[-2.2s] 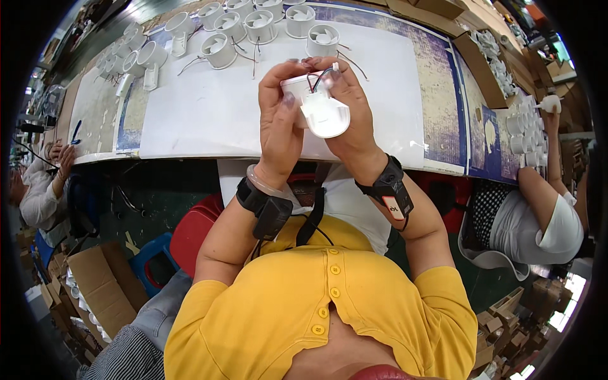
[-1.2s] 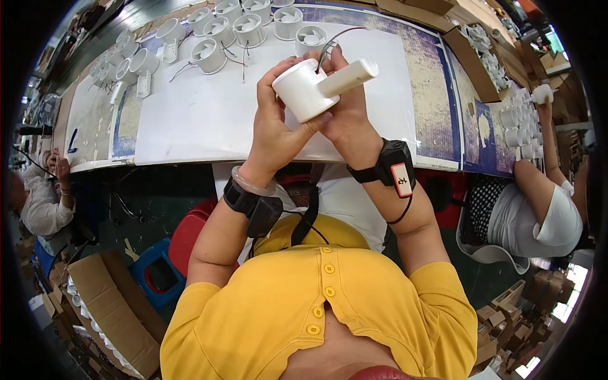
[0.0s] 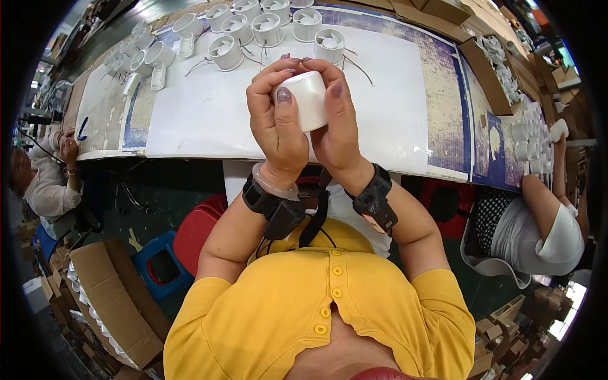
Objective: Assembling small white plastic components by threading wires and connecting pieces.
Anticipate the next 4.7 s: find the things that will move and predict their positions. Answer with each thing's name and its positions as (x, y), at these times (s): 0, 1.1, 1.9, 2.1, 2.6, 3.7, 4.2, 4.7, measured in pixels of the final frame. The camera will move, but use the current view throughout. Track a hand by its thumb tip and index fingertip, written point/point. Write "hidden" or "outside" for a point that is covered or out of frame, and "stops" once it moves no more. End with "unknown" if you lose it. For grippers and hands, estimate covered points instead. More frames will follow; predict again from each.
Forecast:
white plastic fan housing with handle and wires: (304, 100) (297, 90) (306, 98) (306, 98) (304, 89) (318, 105) (320, 89) (304, 96)
left hand: (283, 92)/(287, 72) (283, 86)/(283, 67) (307, 92)/(292, 67) (310, 92)/(295, 67) (324, 87)/(300, 62) (274, 85)/(294, 76) (327, 110)/(293, 67) (310, 114)/(289, 72)
right hand: (334, 78)/(306, 67) (307, 82)/(303, 65) (321, 90)/(318, 69) (323, 89)/(319, 72) (332, 77)/(319, 64) (341, 71)/(315, 68) (355, 56)/(326, 50) (338, 65)/(322, 55)

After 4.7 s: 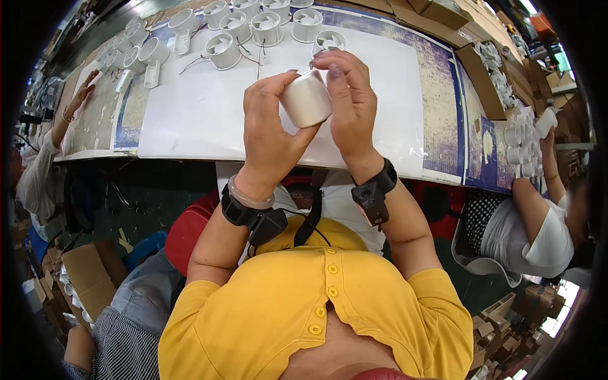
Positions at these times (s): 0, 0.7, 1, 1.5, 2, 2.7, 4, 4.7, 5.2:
white plastic fan housing with handle and wires: (306, 99) (309, 110) (305, 106) (308, 121) (313, 102) (313, 92) (310, 106) (285, 107) (319, 95)
left hand: (311, 117)/(292, 74) (329, 123)/(303, 81) (301, 107)/(294, 74) (295, 112)/(291, 92) (302, 119)/(285, 73) (318, 125)/(283, 67) (281, 100)/(291, 73) (242, 92)/(279, 77) (261, 116)/(263, 84)
right hand: (342, 70)/(326, 58) (325, 96)/(316, 70) (329, 86)/(313, 69) (328, 101)/(318, 86) (344, 76)/(325, 71) (320, 78)/(313, 62) (335, 80)/(317, 70) (315, 80)/(303, 71) (307, 96)/(308, 70)

